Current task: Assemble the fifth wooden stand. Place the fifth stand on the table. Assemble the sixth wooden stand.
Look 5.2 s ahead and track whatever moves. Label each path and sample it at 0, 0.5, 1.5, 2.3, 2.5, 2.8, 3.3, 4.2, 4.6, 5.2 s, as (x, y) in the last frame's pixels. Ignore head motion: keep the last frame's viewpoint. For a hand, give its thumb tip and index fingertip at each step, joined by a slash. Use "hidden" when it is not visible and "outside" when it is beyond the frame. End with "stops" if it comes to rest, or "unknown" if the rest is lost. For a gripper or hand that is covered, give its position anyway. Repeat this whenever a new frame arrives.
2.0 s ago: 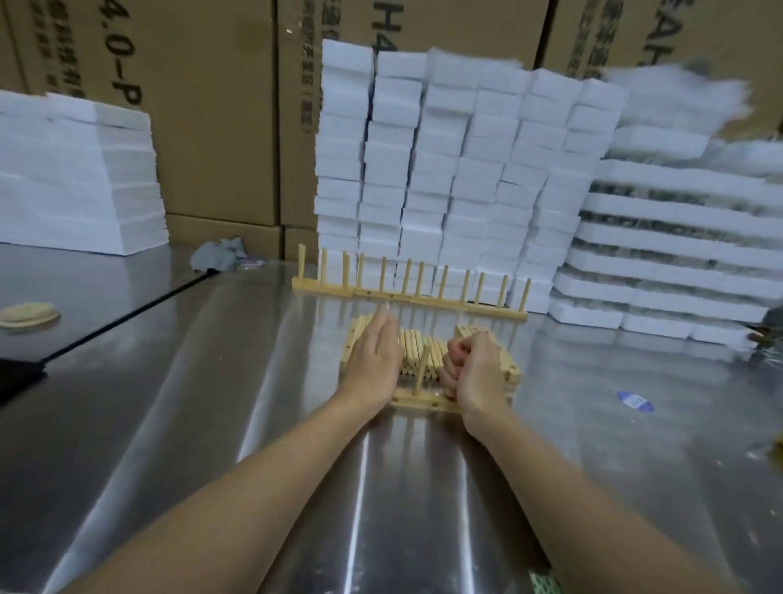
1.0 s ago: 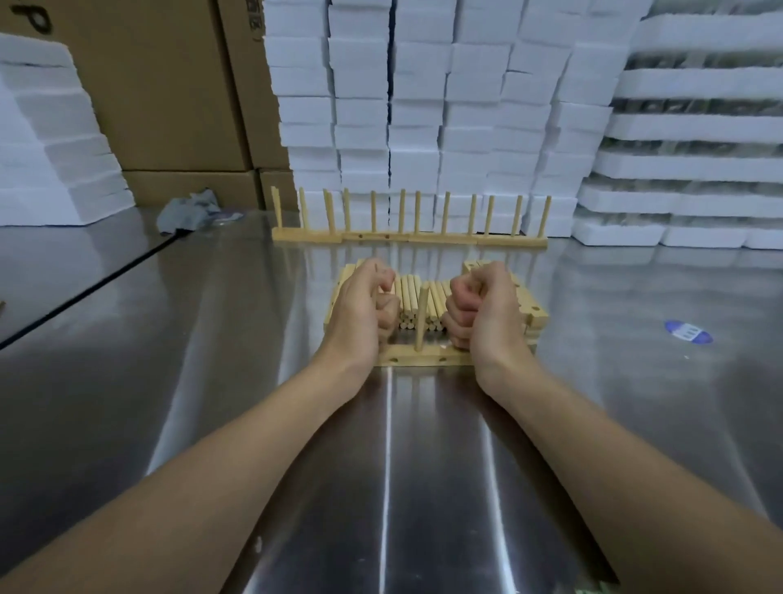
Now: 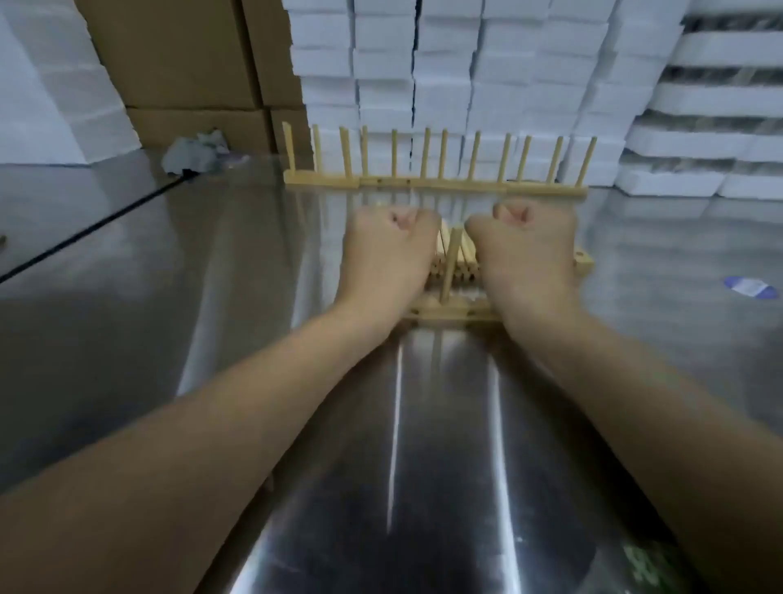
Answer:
wooden stand with three pegs: (448, 304) (451, 288) (392, 180) (410, 193) (408, 188) (405, 185) (403, 185) (404, 175) stops
left hand: (421, 218)/(407, 250) (468, 187)/(459, 185) (376, 187)/(376, 176) (390, 194)/(380, 188) (391, 188)/(381, 179) (386, 184)/(376, 175) (372, 164)/(363, 150) (432, 253)/(427, 202) (403, 264)/(373, 181) (361, 284)/(370, 195)
right hand: (471, 228)/(501, 246) (488, 182)/(524, 220) (545, 159)/(553, 128) (489, 192)/(481, 181) (483, 200)/(477, 187) (483, 206)/(480, 193) (486, 212)/(477, 204) (433, 286)/(431, 285) (433, 290)/(434, 294) (434, 294)/(433, 299)

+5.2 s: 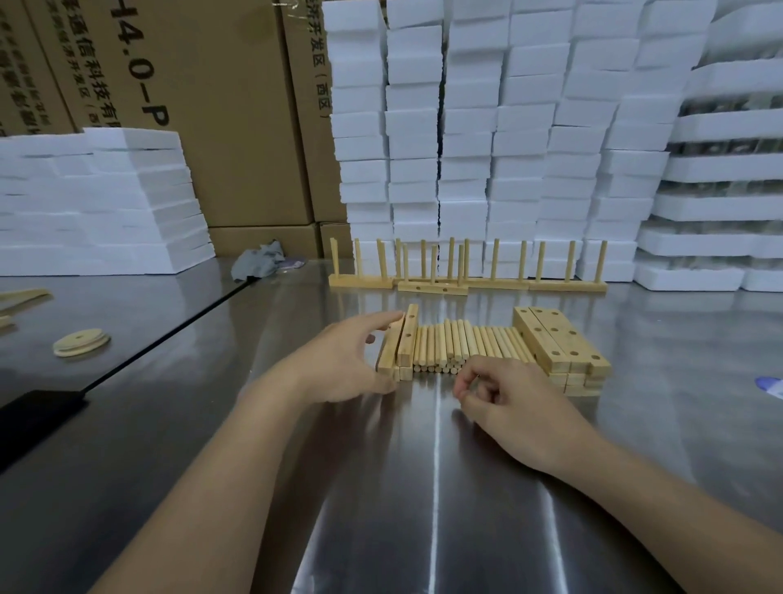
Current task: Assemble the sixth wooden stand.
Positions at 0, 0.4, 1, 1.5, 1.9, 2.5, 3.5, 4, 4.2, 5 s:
three-hole wooden base bar: hidden (383, 353) (359, 343) (358, 315) (379, 259) (451, 314) (472, 414) stops
left hand: (396, 385)/(403, 306) (406, 379)/(397, 303) (354, 362)/(339, 366) (349, 308)/(350, 318) (342, 256)/(346, 256) (389, 270)/(382, 322) (434, 372)/(386, 382) (455, 331)/(439, 356) (450, 345)/(465, 326) (422, 280)/(436, 298)
right hand: (462, 396)/(460, 401) (461, 396)/(457, 401) (460, 399)/(457, 404) (461, 401)/(457, 404) (460, 394)/(454, 396) (487, 312)/(485, 321) (486, 361)/(515, 375) (465, 375)/(489, 389) (450, 404)/(465, 403) (467, 346)/(478, 351)

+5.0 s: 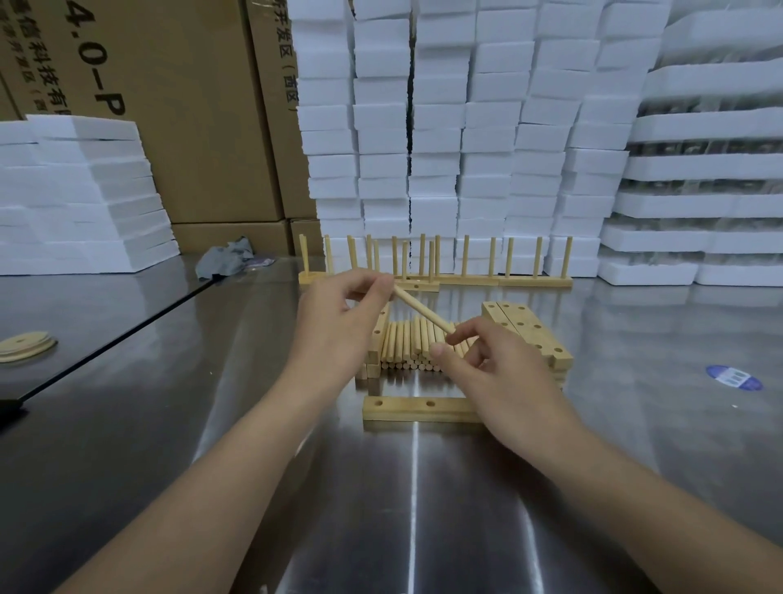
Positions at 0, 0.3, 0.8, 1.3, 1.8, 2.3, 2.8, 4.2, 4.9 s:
three-hole wooden base bar: (429, 410) (429, 410) (431, 410) (470, 409) (475, 408) (453, 410) (450, 411) (445, 412) (460, 411)
round wooden dowel: (423, 310) (429, 305) (452, 320) (436, 354) (438, 315) (426, 351) (429, 357) (430, 359) (429, 367)
left hand: (386, 275)/(401, 293) (384, 280)/(402, 311) (387, 416)/(381, 398) (429, 416)/(418, 400) (404, 322)/(408, 326) (424, 322)/(426, 322) (428, 332)/(432, 329) (433, 331)/(440, 348) (432, 321)/(425, 345)
right hand: (432, 341)/(443, 346) (456, 315)/(452, 333) (476, 293)/(467, 297) (439, 323)/(438, 327) (466, 313)/(469, 318) (419, 381)/(430, 397) (423, 377)/(428, 397) (421, 389)/(429, 398) (421, 358)/(418, 348)

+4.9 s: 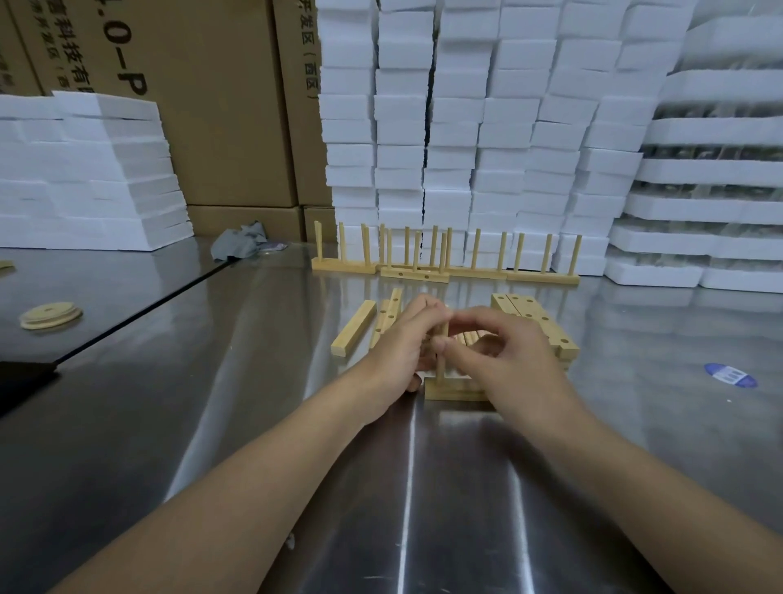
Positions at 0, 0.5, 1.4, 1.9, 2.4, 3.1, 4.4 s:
three-hole wooden base bar: (471, 391) (481, 396) (505, 397) stops
round wooden dowel: hidden hidden hidden (440, 271) (498, 330) (505, 354) (499, 351)
left hand: (447, 307)/(441, 328) (432, 264)/(459, 304) (432, 339)/(436, 317) (414, 255)/(428, 252) (470, 302)/(472, 308) (455, 328)/(473, 322) (471, 354)/(494, 328)
right hand: (436, 340)/(434, 330) (458, 301)/(440, 320) (551, 269)/(492, 301) (491, 274)/(490, 264) (493, 333)/(492, 331) (508, 358)/(500, 356) (490, 371)/(496, 370)

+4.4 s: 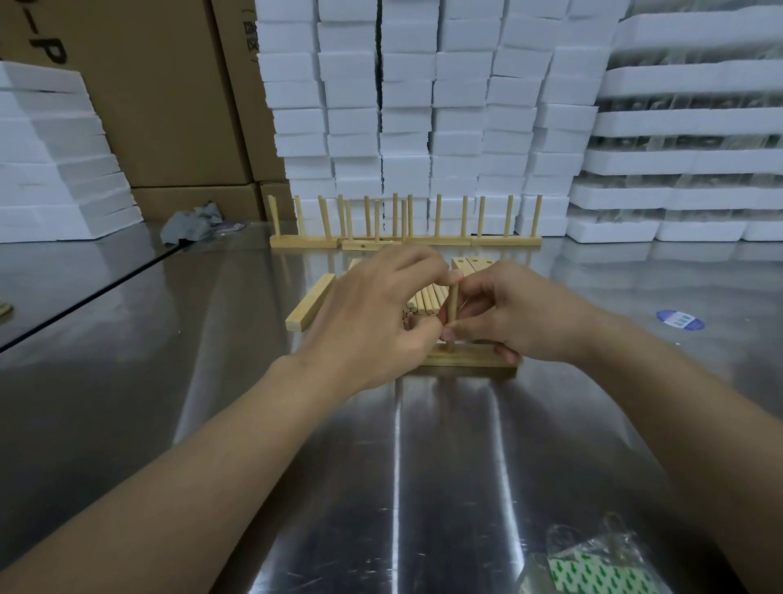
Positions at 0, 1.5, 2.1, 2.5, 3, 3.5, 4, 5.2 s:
three-hole wooden base bar: (455, 356) (370, 344) (363, 345) (362, 346) (359, 343) (356, 343) (347, 341) (339, 343)
round wooden dowel: (453, 311) (370, 308) (361, 309) (361, 309) (358, 307) (355, 306) (347, 304) (337, 309)
left hand: (423, 315)/(446, 287) (381, 286)/(376, 278) (376, 282)/(368, 279) (373, 282)/(367, 279) (374, 280)/(367, 276) (370, 279)/(365, 274) (361, 276)/(355, 276) (360, 232)/(362, 221)
right hand: (446, 332)/(452, 331) (411, 313)/(395, 291) (418, 317)/(379, 298) (416, 337)/(372, 322) (411, 327)/(370, 302) (406, 329)/(359, 308) (396, 335)/(345, 313) (443, 223)/(440, 211)

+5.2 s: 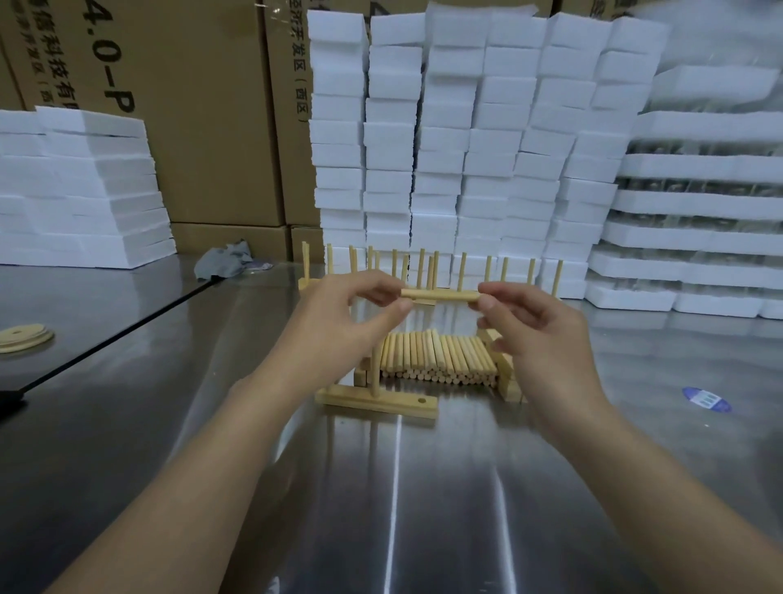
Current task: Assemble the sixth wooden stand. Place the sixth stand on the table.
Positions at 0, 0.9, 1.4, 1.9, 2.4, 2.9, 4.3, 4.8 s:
three-hole wooden base bar: (376, 400) (376, 400) (376, 400) (401, 410) (393, 406) (378, 400) (453, 252) (478, 306)
round wooden dowel: hidden hidden hidden hidden hidden (332, 360) (412, 214) (454, 280)
round wooden dowel: (376, 365) (376, 365) (376, 365) (377, 364) (378, 363) (379, 362) (456, 216) (482, 283)
round wooden dowel: (440, 295) (452, 297) (437, 365) (427, 375) (430, 364) (430, 367) (504, 219) (511, 287)
left hand: (406, 299)/(406, 286) (419, 317)/(414, 303) (408, 316)/(415, 322) (426, 334)/(455, 331) (411, 343)/(447, 323) (352, 276)/(387, 284) (308, 320)/(314, 334) (340, 321)/(329, 349)
right hand: (484, 296)/(481, 284) (470, 292)/(459, 284) (434, 352)/(437, 371) (425, 360)/(425, 373) (419, 385)/(417, 388) (411, 388)/(420, 394) (480, 258)/(482, 252) (505, 313)/(508, 308)

